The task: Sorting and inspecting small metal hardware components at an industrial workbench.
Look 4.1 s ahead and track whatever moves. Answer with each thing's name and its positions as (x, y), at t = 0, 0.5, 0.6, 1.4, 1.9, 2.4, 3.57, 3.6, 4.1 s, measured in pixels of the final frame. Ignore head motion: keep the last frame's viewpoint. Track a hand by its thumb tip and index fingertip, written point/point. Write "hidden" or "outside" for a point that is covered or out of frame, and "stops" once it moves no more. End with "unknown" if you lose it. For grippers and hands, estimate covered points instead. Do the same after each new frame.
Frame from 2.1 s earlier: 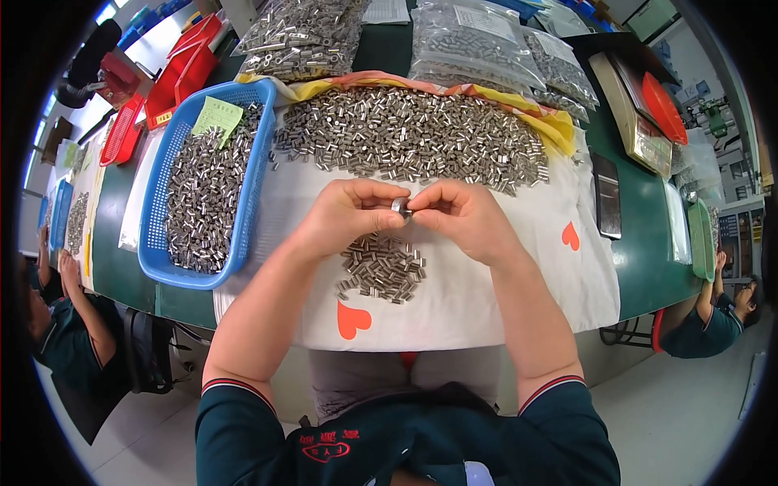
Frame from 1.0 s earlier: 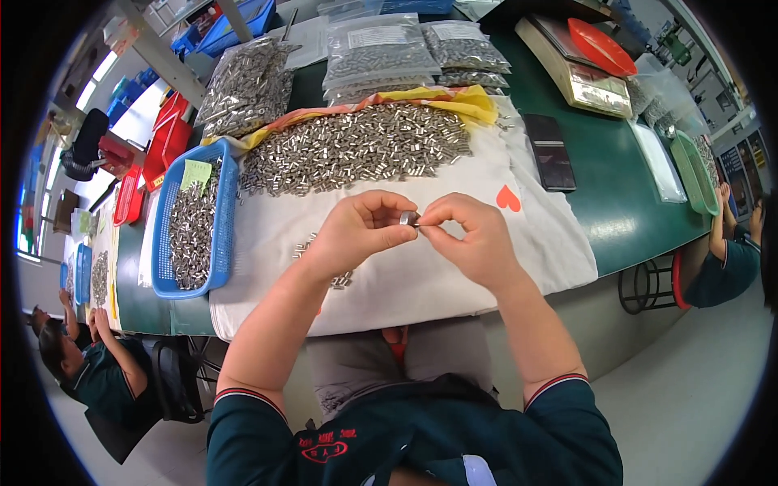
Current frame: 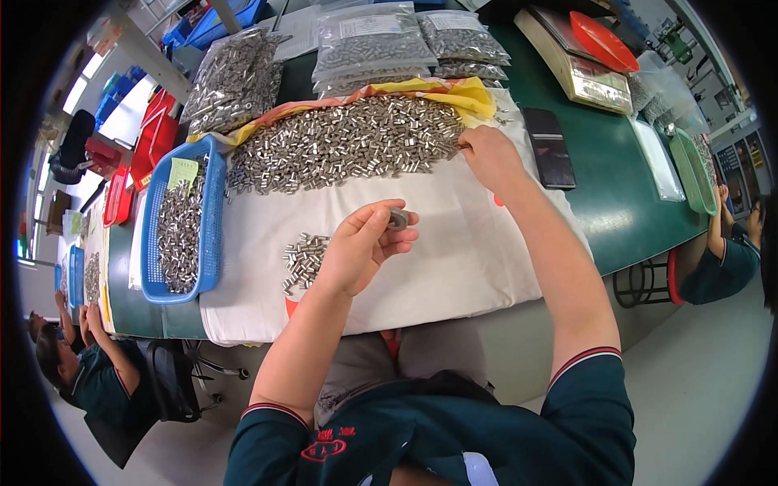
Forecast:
round metal ring gauge: (397, 220) (469, 222) (488, 221) (484, 238) (421, 244) (332, 231) (314, 212) (316, 214) (332, 237)
left hand: (384, 210)/(401, 203) (470, 224)/(484, 214) (488, 220)/(502, 212) (485, 238)/(496, 231) (419, 246)/(435, 234) (319, 238)/(335, 211) (313, 229)/(315, 201) (316, 230)/(318, 203) (330, 250)/(337, 224)
right hand: (470, 148)/(465, 145) (482, 198)/(454, 204) (503, 203)/(476, 208) (521, 163)/(519, 160) (525, 122)/(523, 118) (351, 242)/(339, 223) (412, 175)/(413, 172) (413, 175)/(414, 173) (349, 184)/(353, 179)

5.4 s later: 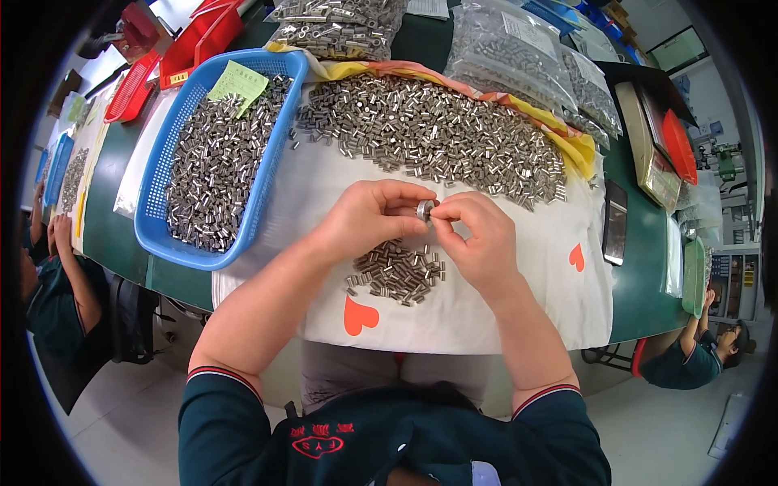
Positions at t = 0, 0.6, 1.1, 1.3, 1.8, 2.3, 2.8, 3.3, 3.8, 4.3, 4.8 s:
round metal ring gauge: (425, 210) (434, 246) (426, 204) (429, 209) (430, 220) (438, 232) (430, 216) (425, 199) (429, 215) (437, 243) hidden
small metal pin: hidden (465, 189) (444, 208) (436, 212) (420, 219) hidden hidden hidden hidden hidden hidden
small metal pin: hidden hidden hidden hidden hidden (443, 178) (438, 190) (433, 204) (419, 215) hidden hidden
left hand: (420, 227)/(432, 197) (423, 258)/(441, 233) (423, 220)/(432, 189) (422, 227)/(434, 197) (424, 233)/(435, 205) (431, 252)/(447, 223) (427, 230)/(441, 202) (422, 214)/(431, 185) (425, 228)/(434, 200) (429, 261)/(443, 231) (423, 216)/(431, 190)
right hand: (439, 219)/(443, 214) (458, 200)/(460, 193) (453, 209)/(452, 204) (443, 219)/(444, 212) (442, 225)/(447, 219) (451, 186)/(451, 181) (449, 200)/(450, 199) (441, 212)/(441, 203) (438, 221)/(444, 211) (439, 186)/(439, 173) (440, 214)/(441, 204)

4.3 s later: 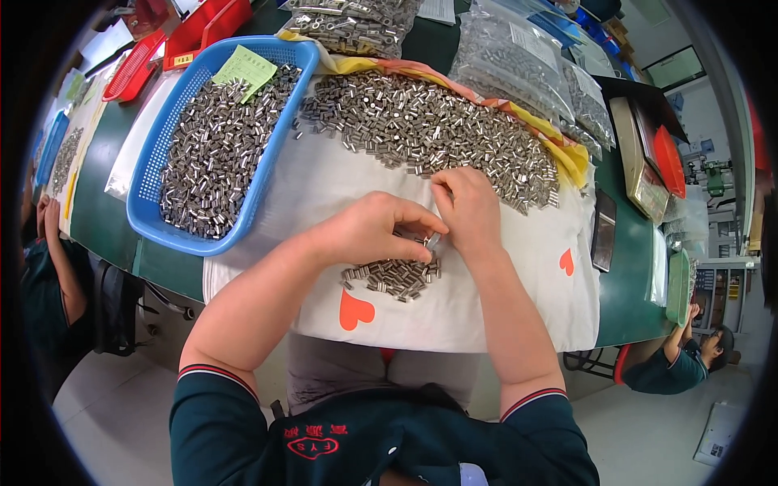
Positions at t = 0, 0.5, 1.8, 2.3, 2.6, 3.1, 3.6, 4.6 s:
round metal ring gauge: (433, 241) hidden (424, 197) (424, 203) (424, 205) (426, 208) (432, 253) (415, 199)
small metal pin: hidden hidden (438, 199) (433, 206) (430, 209) (417, 208) hidden hidden
small metal pin: hidden hidden hidden hidden hidden hidden (437, 180) (423, 204)
left hand: (425, 258)/(439, 230) (421, 214)/(428, 189) (420, 213)/(428, 187) (421, 217)/(428, 192) (417, 220)/(427, 193) (421, 225)/(429, 198) (423, 266)/(438, 237) (407, 211)/(415, 184)
right hand: (436, 186)/(436, 173) (437, 212)/(438, 203) (446, 204)/(442, 197) (437, 212)/(440, 207) (437, 216)/(441, 210) (438, 217)/(443, 211) (440, 186)/(441, 181) (430, 206)/(428, 198)

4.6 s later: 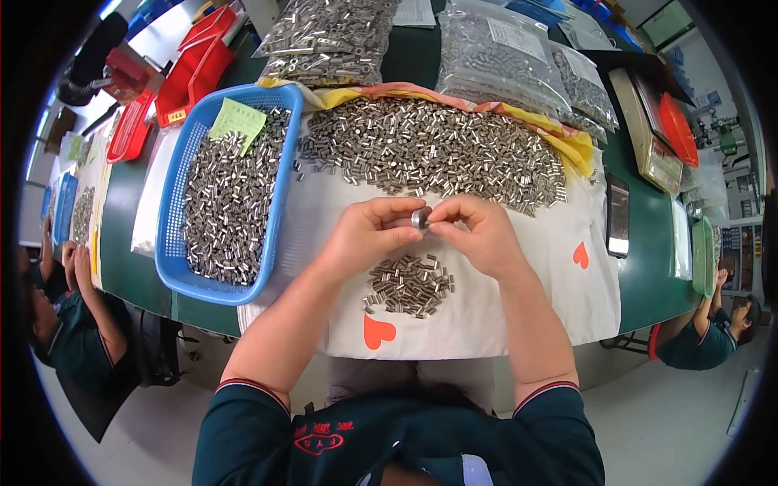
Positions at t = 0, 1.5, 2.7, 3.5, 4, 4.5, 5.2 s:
round metal ring gauge: (421, 219) (435, 246) (423, 235) (412, 212) (413, 212) (417, 217) (425, 232)
left hand: (414, 232)/(419, 203) (427, 267)/(439, 239) (419, 254)/(426, 225) (411, 228)/(417, 198) (410, 227)/(417, 200) (414, 231)/(419, 204) (423, 250)/(432, 223)
right hand: (435, 225)/(432, 217) (420, 192)/(417, 188) (437, 219)/(436, 209) (438, 209)/(435, 202) (427, 222)/(428, 212) (431, 222)/(430, 217) (431, 200)/(430, 192)

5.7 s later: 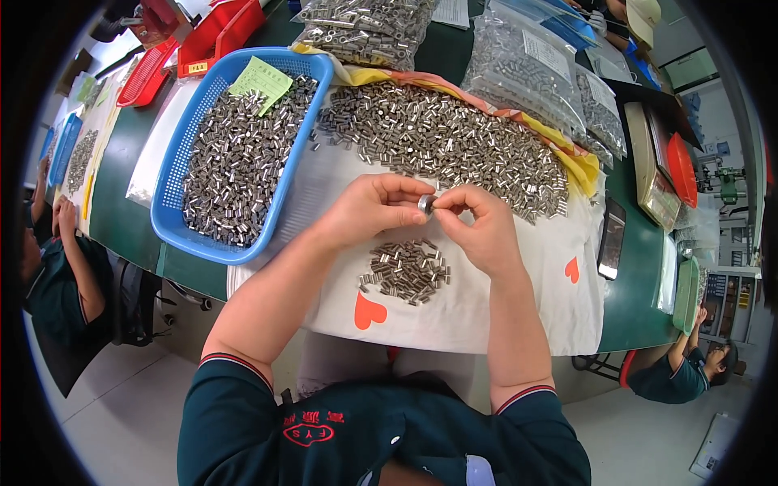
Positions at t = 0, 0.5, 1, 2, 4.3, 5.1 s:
round metal ring gauge: (427, 203) (425, 206) (432, 243) (425, 209) (438, 197) (427, 216)
left hand: (419, 219)/(431, 193) (422, 222)/(429, 198) (426, 260)/(438, 235) (420, 223)/(430, 200) (438, 218)/(446, 190) (425, 229)/(433, 206)
right hand: (438, 214)/(440, 205) (440, 218)/(444, 207) (444, 192)/(445, 185) (436, 214)/(439, 207) (465, 204)/(465, 199) (444, 219)/(445, 212)

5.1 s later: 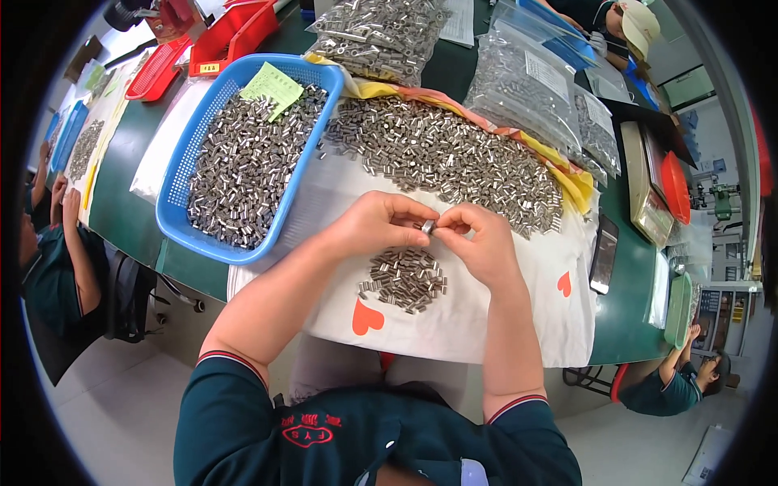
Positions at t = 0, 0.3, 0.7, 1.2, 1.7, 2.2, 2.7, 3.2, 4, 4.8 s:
round metal ring gauge: (428, 227) (435, 262) (429, 217) (429, 214) (434, 255) (431, 217) (437, 197) (439, 203) (430, 262) hidden
small metal pin: hidden hidden (447, 203) (433, 220) hidden hidden hidden hidden hidden hidden
left hand: (426, 240)/(434, 218) (426, 275)/(440, 252) (424, 232)/(434, 209) (423, 227)/(431, 203) (427, 270)/(439, 245) (422, 222)/(439, 203) (420, 189)/(435, 183) (433, 219)/(425, 203) (422, 275)/(420, 245) (209, 266)/(297, 190)
right hand: (444, 231)/(445, 224) (447, 204)/(449, 197) (453, 212)/(454, 206) (439, 225)/(440, 220) (462, 222)/(461, 212) (457, 219)/(456, 207) (456, 231)/(465, 214) (447, 215)/(444, 205) (450, 283)/(455, 283) (465, 354)/(493, 262)

